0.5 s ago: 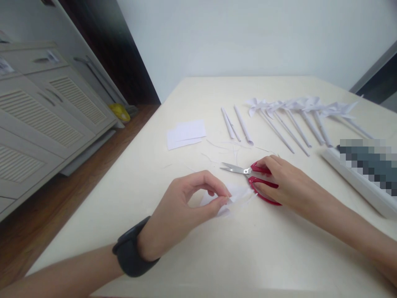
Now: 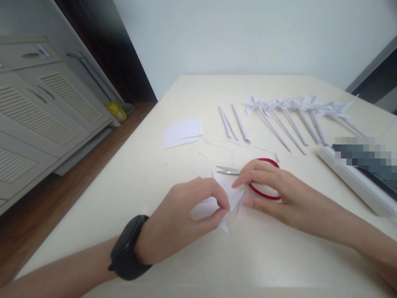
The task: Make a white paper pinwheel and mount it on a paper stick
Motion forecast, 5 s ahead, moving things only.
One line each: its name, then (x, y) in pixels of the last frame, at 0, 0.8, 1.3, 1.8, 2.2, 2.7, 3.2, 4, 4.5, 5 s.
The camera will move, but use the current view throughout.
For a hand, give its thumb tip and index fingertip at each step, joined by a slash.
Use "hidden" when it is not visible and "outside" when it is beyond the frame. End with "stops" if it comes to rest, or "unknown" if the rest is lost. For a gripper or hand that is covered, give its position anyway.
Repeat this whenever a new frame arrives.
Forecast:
white paper square with diagonal cuts: (223, 199) (222, 193) (222, 192) (223, 194) (225, 195) (234, 227) (242, 228) (224, 239) (222, 238) (219, 241)
left hand: (219, 208)/(228, 212) (221, 210)/(221, 212) (222, 209)/(222, 218) (220, 213)/(228, 207) (209, 206)/(220, 202) (213, 203)/(216, 231) (226, 197)/(227, 193) (230, 205)/(233, 204) (227, 205)/(233, 207) (224, 202)/(232, 208)
right hand: (247, 199)/(238, 188) (237, 210)/(233, 212) (239, 217)/(234, 216) (243, 213)/(238, 212) (250, 209)/(246, 207) (242, 194)/(239, 181) (238, 200)/(239, 204) (237, 201)/(236, 202) (242, 202)/(237, 203) (240, 200)/(233, 204)

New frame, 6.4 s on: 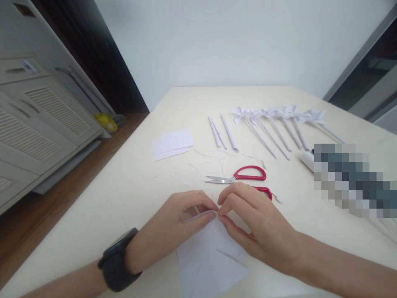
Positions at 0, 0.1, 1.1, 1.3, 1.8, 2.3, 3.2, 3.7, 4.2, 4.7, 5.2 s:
white paper square with diagonal cuts: (210, 251) (207, 250) (207, 253) (209, 251) (207, 250) (215, 251) (201, 264) (203, 261) (204, 263) (206, 265) (205, 268)
left hand: (212, 214)/(220, 216) (212, 212)/(219, 219) (211, 220)/(218, 220) (211, 221)/(219, 220) (212, 213)/(217, 220) (214, 215)/(216, 227) (210, 218)/(215, 229) (213, 216)/(215, 229) (213, 217)/(214, 228) (214, 216)/(215, 229) (215, 219)/(214, 231)
right hand: (227, 213)/(223, 214) (226, 214)/(221, 213) (221, 218)/(217, 219) (222, 218)/(215, 218) (225, 216)/(218, 215) (228, 216)/(218, 219) (226, 218)/(220, 222) (226, 217)/(218, 220) (227, 219)/(219, 221) (226, 218)/(217, 218) (227, 223)/(216, 221)

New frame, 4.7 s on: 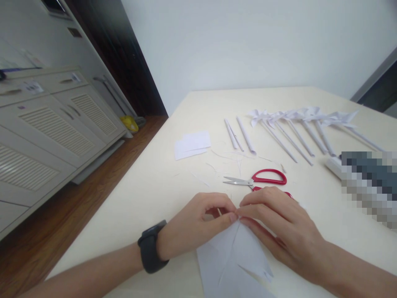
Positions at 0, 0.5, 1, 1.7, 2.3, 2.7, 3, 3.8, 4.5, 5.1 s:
white paper square with diagonal cuts: (231, 260) (231, 263) (231, 263) (236, 260) (233, 259) (233, 253) (230, 246) (226, 245) (231, 246) (241, 248)
left hand: (237, 215)/(238, 228) (239, 217)/(237, 229) (239, 223)/(236, 229) (239, 218)/(238, 229) (238, 215)/(238, 224) (240, 216)/(237, 230) (237, 218)/(237, 231) (235, 215)/(237, 221) (237, 214)/(239, 221) (241, 225)/(242, 222)
right hand: (249, 218)/(240, 216) (251, 223)/(240, 220) (250, 220)/(240, 220) (257, 219)/(240, 218) (258, 219)/(239, 212) (247, 219)/(244, 217) (246, 218)/(246, 218) (248, 213)/(248, 217) (249, 216)/(244, 219) (252, 225)/(243, 224)

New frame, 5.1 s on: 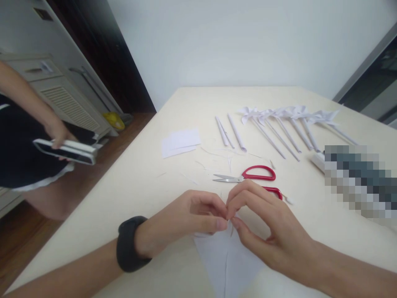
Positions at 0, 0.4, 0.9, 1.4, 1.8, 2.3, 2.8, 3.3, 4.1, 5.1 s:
white paper square with diagonal cuts: (228, 250) (231, 250) (230, 253) (236, 251) (240, 240) (249, 249) (249, 239) (241, 252) (270, 260) (244, 242)
left hand: (228, 225)/(230, 222) (231, 229)/(230, 226) (230, 229)/(227, 229) (234, 241)/(228, 241) (230, 239)/(225, 236) (231, 245)/(227, 246) (226, 233)/(218, 234) (226, 216)/(224, 220) (216, 236)/(234, 244) (222, 217)/(227, 216)
right hand: (241, 225)/(230, 225) (239, 226)/(231, 225) (238, 226)/(231, 227) (239, 236)/(232, 230) (239, 234)/(238, 223) (240, 244)/(237, 236) (239, 243)/(234, 217) (251, 205)/(242, 191) (241, 234)/(239, 234) (233, 218)/(240, 219)

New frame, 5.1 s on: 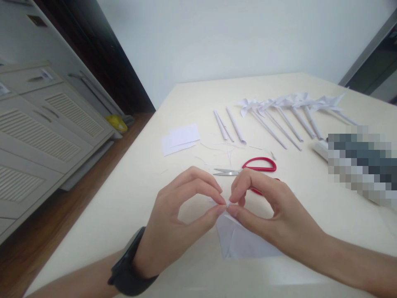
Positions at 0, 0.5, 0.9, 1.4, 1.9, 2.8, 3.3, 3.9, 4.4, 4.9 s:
white paper square with diagonal cuts: (242, 231) (224, 229) (229, 260) (225, 254) (221, 239) (209, 236) (212, 229) (228, 238) (220, 238) (224, 237)

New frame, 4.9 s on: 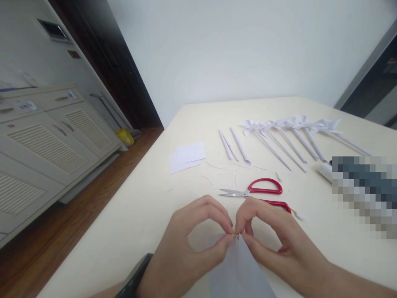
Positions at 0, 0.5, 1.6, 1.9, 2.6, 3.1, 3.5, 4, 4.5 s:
white paper square with diagonal cuts: (236, 270) (233, 278) (240, 281) (236, 284) (242, 287) (236, 288) (234, 288) (231, 277) (225, 271)
left hand: (229, 234)/(234, 240) (228, 235)/(234, 241) (230, 235)/(235, 240) (228, 237)/(238, 246) (233, 240)/(240, 245) (230, 241)/(239, 250) (230, 239)/(240, 248) (231, 233)/(237, 238) (231, 227)/(232, 235)
right hand: (246, 236)/(241, 237) (244, 237)/(241, 239) (244, 234)/(242, 238) (243, 238)/(243, 240) (244, 239)/(244, 240) (243, 243)/(243, 242) (244, 242)/(243, 244) (246, 233)/(242, 235) (240, 227)/(237, 230)

